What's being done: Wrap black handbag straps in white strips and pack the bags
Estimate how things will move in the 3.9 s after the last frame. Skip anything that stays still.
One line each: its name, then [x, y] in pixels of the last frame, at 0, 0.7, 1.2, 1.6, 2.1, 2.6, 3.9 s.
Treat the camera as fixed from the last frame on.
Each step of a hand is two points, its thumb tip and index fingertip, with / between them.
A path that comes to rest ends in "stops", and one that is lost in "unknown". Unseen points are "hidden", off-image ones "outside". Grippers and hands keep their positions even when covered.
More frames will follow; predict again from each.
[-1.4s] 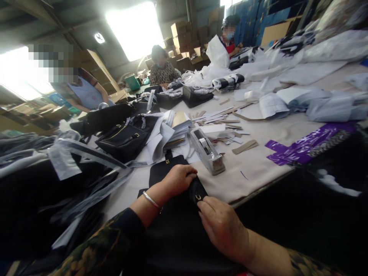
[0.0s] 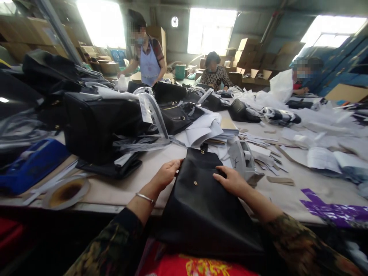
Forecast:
black leather handbag with gold clasp: [202, 205] [208, 203] [207, 205] [209, 204] [211, 205] [210, 208] [212, 205]
left hand: [182, 160]/[186, 162] [195, 174]/[189, 170] [204, 185]/[207, 185] [213, 208]/[216, 191] [218, 206]/[217, 189] [230, 203]/[221, 182] [245, 223]/[230, 183]
right hand: [216, 173]/[217, 168] [219, 164]/[225, 173] [218, 170]/[222, 169] [238, 179]/[240, 183] [257, 240]/[261, 243] [240, 221]/[251, 227] [237, 185]/[234, 178]

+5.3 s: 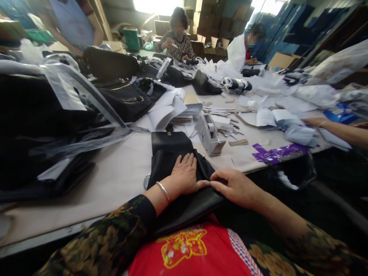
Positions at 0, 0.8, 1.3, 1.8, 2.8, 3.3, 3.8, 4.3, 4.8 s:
black leather handbag with gold clasp: [181, 186] [186, 188] [186, 191] [182, 189] [184, 189] [189, 182] [184, 185] [174, 185] [170, 183]
left hand: [209, 182]/[197, 159] [208, 178]/[196, 159] [204, 178]/[197, 158] [207, 185]/[202, 164] [160, 147]/[158, 157] [162, 154]/[161, 157] [165, 256]/[155, 226] [142, 228]/[139, 220] [149, 233]/[140, 226]
right hand: [213, 180]/[213, 183] [206, 166]/[209, 168] [212, 165]/[212, 167] [192, 165]/[189, 154] [187, 166]/[188, 151] [197, 153]/[198, 153] [197, 152]/[197, 152] [197, 160]/[197, 153] [193, 224]/[196, 222]

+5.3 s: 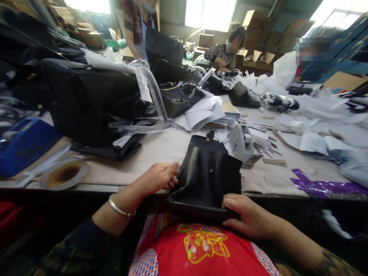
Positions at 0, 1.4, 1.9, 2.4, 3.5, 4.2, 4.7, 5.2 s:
black leather handbag with gold clasp: [206, 178] [204, 178] [205, 181] [209, 183] [211, 183] [212, 181] [208, 187] [208, 180]
left hand: [182, 168]/[178, 181] [185, 171]/[181, 172] [185, 174]/[181, 173] [200, 174]/[204, 169] [236, 198]/[231, 171] [225, 191]/[230, 173] [204, 186]/[197, 155] [219, 195]/[222, 174]
right hand: [224, 222]/[230, 218] [223, 173]/[227, 170] [230, 171]/[228, 168] [231, 173]/[227, 168] [248, 213]/[251, 213] [211, 184]/[214, 156] [209, 182]/[213, 164] [214, 182]/[213, 166]

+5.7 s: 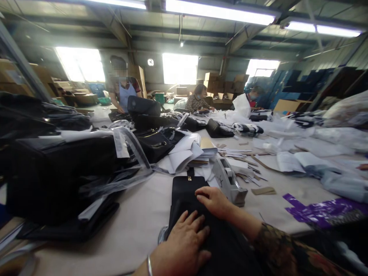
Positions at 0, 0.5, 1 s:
black leather handbag with gold clasp: [201, 230] [194, 224] [196, 216]
left hand: [213, 260]/[212, 230] [213, 262]/[213, 228] [190, 170]/[189, 168]
right hand: [198, 197]/[194, 196] [188, 195]/[184, 197] [189, 194]/[185, 197]

